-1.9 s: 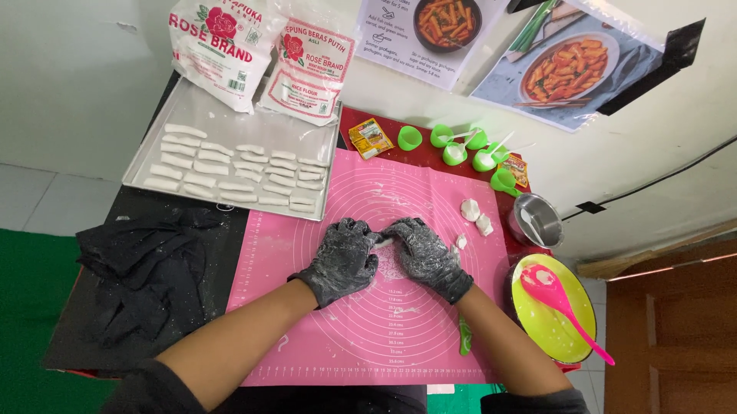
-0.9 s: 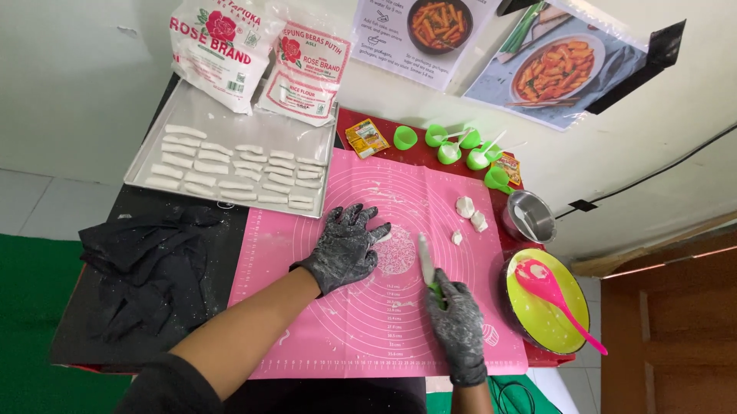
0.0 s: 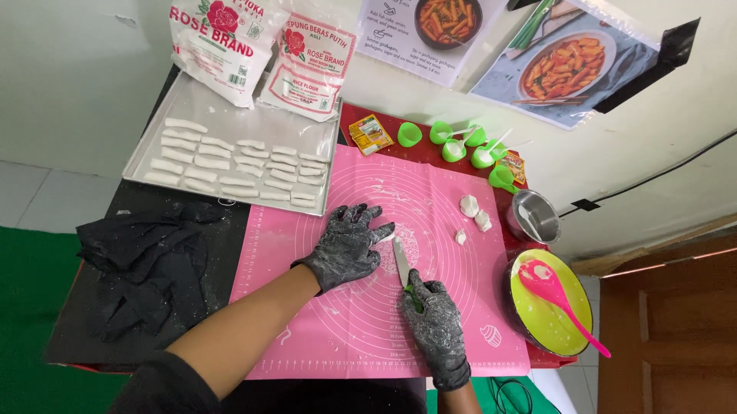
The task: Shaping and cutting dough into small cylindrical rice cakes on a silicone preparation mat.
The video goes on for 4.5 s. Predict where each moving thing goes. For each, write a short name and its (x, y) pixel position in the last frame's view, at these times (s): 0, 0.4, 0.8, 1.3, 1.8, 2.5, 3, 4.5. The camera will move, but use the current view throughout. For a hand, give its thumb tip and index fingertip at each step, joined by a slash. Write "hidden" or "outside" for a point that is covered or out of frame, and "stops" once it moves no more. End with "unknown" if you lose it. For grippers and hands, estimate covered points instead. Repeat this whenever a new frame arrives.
knife with green handle: (407, 284) (407, 281) (408, 283) (406, 282) (416, 283) (392, 288) (390, 289) (383, 286)
left hand: (375, 254)/(392, 226) (375, 253)/(392, 229) (374, 254)/(392, 229) (374, 254)/(393, 230) (377, 251)/(389, 224) (373, 247)/(385, 233) (366, 253)/(380, 235) (369, 239)/(375, 240)
right hand: (405, 296)/(412, 271) (406, 300)/(415, 272) (410, 301)/(414, 277) (405, 300)/(413, 273) (414, 303)/(423, 279) (398, 302)/(402, 279) (398, 308)/(402, 283) (393, 304)/(398, 279)

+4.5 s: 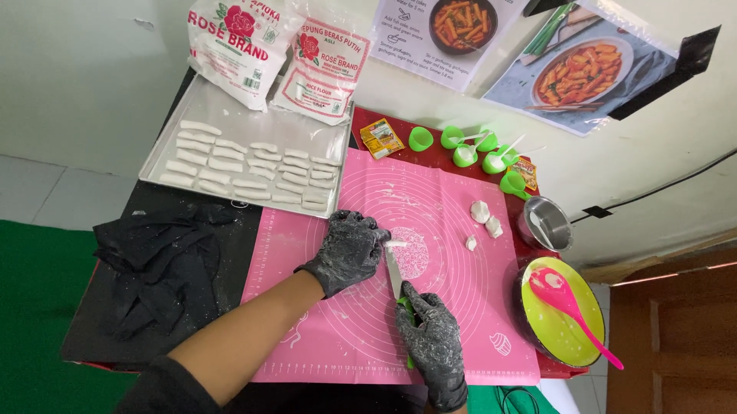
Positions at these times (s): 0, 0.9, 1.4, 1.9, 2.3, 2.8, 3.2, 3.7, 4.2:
knife with green handle: (400, 297) (410, 298) (405, 291) (408, 291) (411, 294) (410, 290) (414, 297) (412, 287) (408, 293)

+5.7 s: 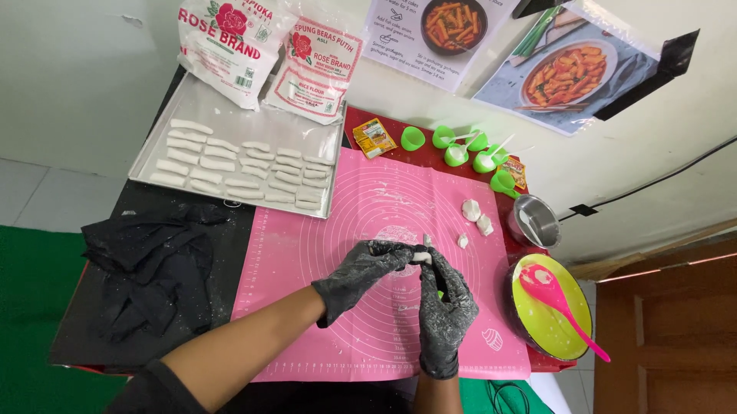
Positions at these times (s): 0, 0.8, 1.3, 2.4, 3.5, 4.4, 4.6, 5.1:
small white dough strip: (421, 256) (430, 266) hidden (415, 268) hidden (431, 267) (437, 276) hidden
left hand: (411, 255)/(427, 251) (411, 260)/(420, 267) (414, 267)/(422, 266) (419, 261)/(420, 271) (404, 263)/(408, 270) (386, 224)/(401, 218) (375, 206)/(380, 195) (365, 220)/(366, 204)
right hand: (428, 269)/(432, 253) (427, 270)/(429, 257) (413, 274)/(420, 258) (405, 273)/(428, 255) (399, 278)/(413, 253) (433, 272)/(436, 261) (443, 263)/(440, 256) (381, 232)/(377, 222)

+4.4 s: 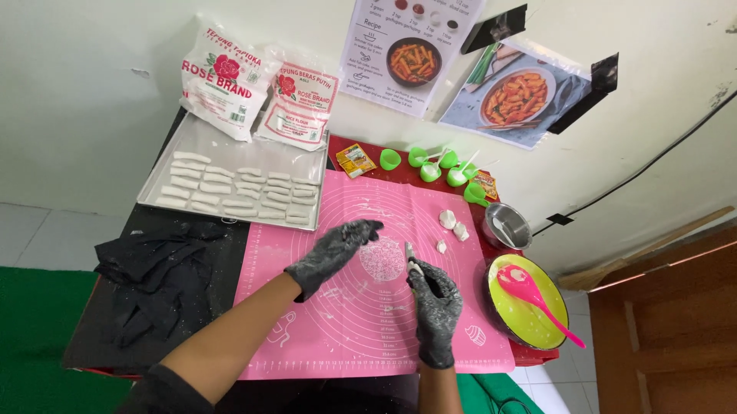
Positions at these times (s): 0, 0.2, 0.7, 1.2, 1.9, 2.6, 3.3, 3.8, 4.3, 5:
left hand: (368, 229)/(382, 225) (357, 216)/(361, 206) (351, 234)/(352, 219) (351, 252)/(354, 234) (331, 243)/(345, 226) (342, 236)/(342, 215) (344, 243)/(345, 221) stops
right hand: (413, 270)/(415, 261) (420, 261)/(418, 255) (367, 242)/(362, 234) (364, 250)/(359, 245) (352, 255)/(349, 250) (362, 193)/(362, 191) (372, 203)/(369, 201) (369, 204)/(356, 201) (385, 211)/(377, 209) (387, 214)/(376, 208)

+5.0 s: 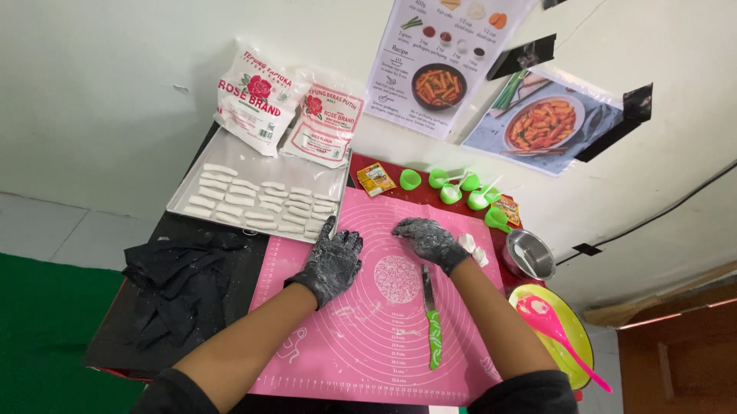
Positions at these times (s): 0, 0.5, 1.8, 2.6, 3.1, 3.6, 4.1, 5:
right hand: (405, 237)/(394, 230) (395, 223)/(389, 219) (408, 231)/(402, 229) (378, 295)/(372, 287) (368, 324)/(363, 307) (340, 322)/(326, 307) (359, 342)/(344, 332) (382, 342)/(372, 340)

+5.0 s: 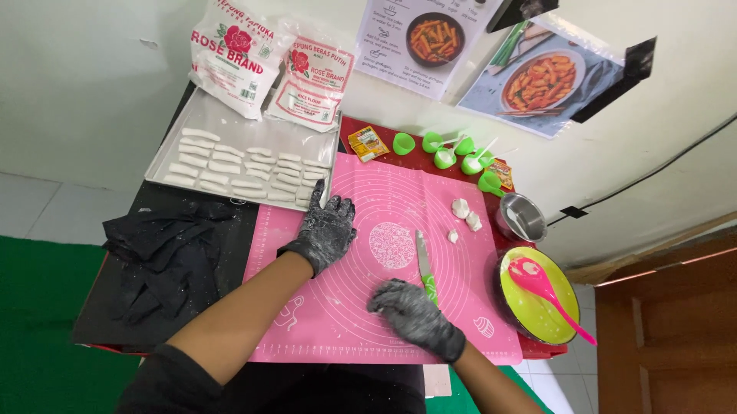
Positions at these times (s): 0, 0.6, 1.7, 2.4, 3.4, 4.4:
knife with green handle: (427, 276) (427, 276) (427, 276) (427, 276) (392, 240) (407, 236)
small white dough strip: hidden (430, 241) hidden hidden (401, 205) (414, 205)
left hand: (353, 229)/(353, 207) (353, 231)/(352, 209) (353, 231)/(353, 209) (353, 232)/(353, 210) (393, 235)/(390, 232) (389, 231)/(387, 239)
right hand: (379, 306)/(370, 305) (427, 245)/(425, 239) (422, 224)/(420, 222) (425, 243)/(425, 246) (388, 212)/(396, 200) (415, 210)/(413, 204)

